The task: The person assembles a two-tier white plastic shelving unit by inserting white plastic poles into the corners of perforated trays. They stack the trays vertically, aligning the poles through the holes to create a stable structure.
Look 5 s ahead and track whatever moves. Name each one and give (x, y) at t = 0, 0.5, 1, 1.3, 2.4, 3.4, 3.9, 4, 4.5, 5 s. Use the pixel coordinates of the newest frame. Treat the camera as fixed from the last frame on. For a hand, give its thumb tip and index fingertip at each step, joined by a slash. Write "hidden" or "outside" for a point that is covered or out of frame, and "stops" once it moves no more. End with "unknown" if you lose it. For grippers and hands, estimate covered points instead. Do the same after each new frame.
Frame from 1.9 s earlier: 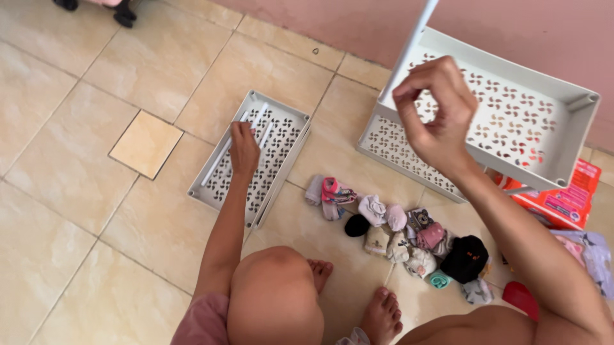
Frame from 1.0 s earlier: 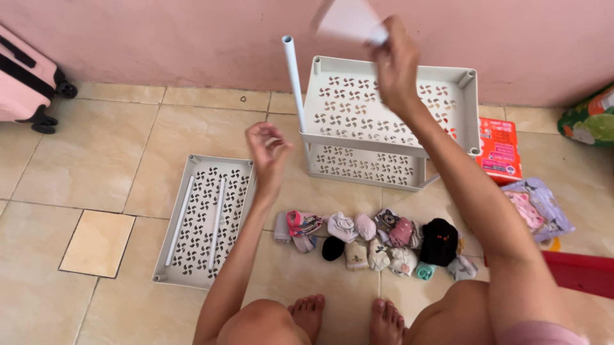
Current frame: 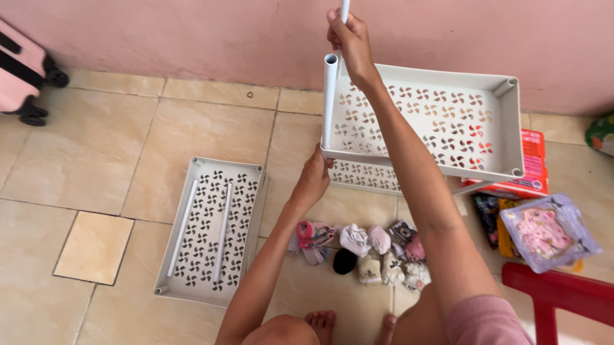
white plastic pole: (344, 14) (350, 14) (357, 7) (345, 18) hidden (555, 36) (560, 35) (558, 32) (565, 35) outside
left hand: (322, 166)/(328, 145) (322, 167)/(328, 146) (321, 167)/(325, 144) (320, 169)/(324, 145) (324, 142)/(320, 122) (329, 148)/(325, 127) stops
right hand: (332, 9)/(337, 32) (325, 27)/(342, 47) (334, 21)/(353, 31) (330, 23)/(326, 38) unknown

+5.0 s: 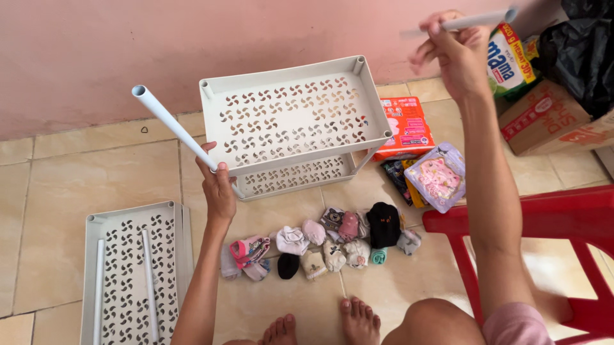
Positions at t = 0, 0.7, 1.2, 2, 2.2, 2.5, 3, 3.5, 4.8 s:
white plastic pole: (460, 23) (386, 24) (384, 22) (384, 24) (386, 18) (387, 39) stops
white plastic pole: (150, 285) (150, 285) (150, 285) (150, 285) (150, 285) (150, 285) (150, 285) (151, 267) (502, 92)
left hand: (220, 163)/(212, 144) (217, 164)/(211, 147) (218, 165)/(212, 146) (216, 162)/(210, 144) (218, 162)/(211, 143) (220, 163)/(208, 144) (201, 258)/(192, 245) (156, 309)/(142, 311) (341, 178)/(350, 176)
right hand: (433, 16)/(420, 11) outside/(386, 18) outside/(384, 27) (371, 16)/(378, 36) (368, 16)/(373, 30) (354, 54)/(383, 29) (189, 293)/(176, 294) (157, 284)/(150, 284) (503, 74)/(487, 109)

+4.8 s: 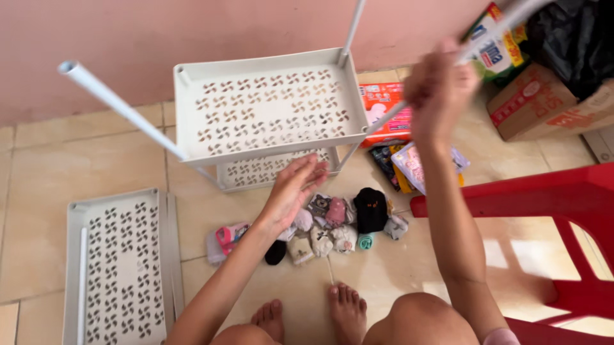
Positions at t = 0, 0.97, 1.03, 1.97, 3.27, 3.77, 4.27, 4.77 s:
white plastic pole: (451, 62) (402, 71) (392, 78) (396, 75) hidden (387, 96) stops
white plastic pole: (83, 286) (83, 286) (83, 286) hidden (112, 272) (152, 250) (250, 123) (162, 10)
left hand: (308, 160)/(318, 158) (295, 138)/(296, 136) (295, 138)/(295, 134) (292, 166)/(300, 165) (94, 287)/(78, 288) (117, 278)/(109, 270) (177, 244)/(131, 241) (197, 147)/(187, 139)
right hand: (449, 43)/(439, 80) (379, 72)/(391, 91) (374, 71)/(382, 92) (372, 106)/(388, 83) (151, 272)/(143, 275) (143, 272)/(107, 276) (222, 114)/(223, 121) outside/(143, 13)

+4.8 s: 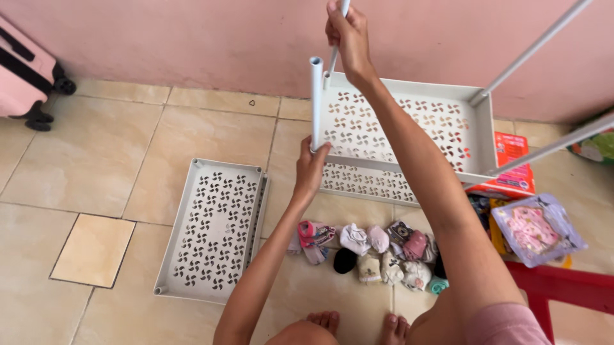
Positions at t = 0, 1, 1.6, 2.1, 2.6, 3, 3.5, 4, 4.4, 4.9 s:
white plastic pole: (341, 24) (334, 34) (325, 28) (372, 40) (365, 37) (342, 25) (331, 27) (326, 29) (326, 32) (329, 47)
right hand: (333, 4)/(336, 25) (318, 16)/(333, 37) (303, 25)/(319, 40) (362, 8)/(354, 17) (364, 23)/(355, 38) (335, 19)/(334, 34) (328, 30)/(328, 38) (319, 36)/(323, 38) (319, 38)/(324, 44) (349, 50)/(349, 52)

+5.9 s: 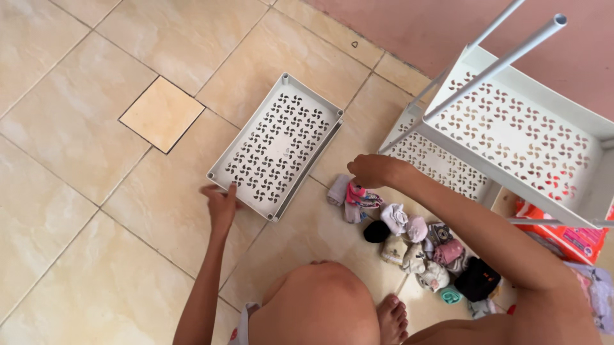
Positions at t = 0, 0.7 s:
white perforated tray: (276, 146) (261, 145)
left hand: (232, 184)/(214, 183) (190, 192)/(191, 180)
right hand: (355, 183)/(358, 173) (375, 164)/(353, 127)

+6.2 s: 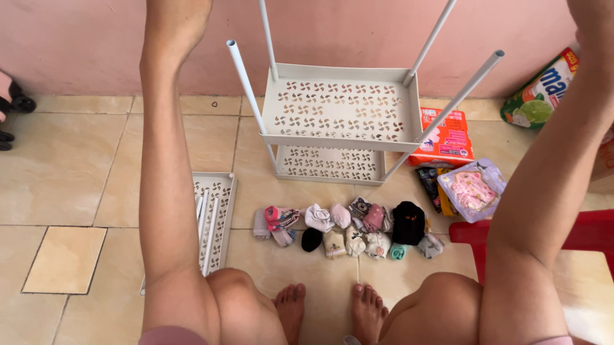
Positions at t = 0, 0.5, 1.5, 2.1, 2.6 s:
white plastic pole: (458, 100) (458, 100) (458, 100) (458, 100) (446, 84)
white perforated tray: hidden (382, 4) (382, 9) outside (404, 4)

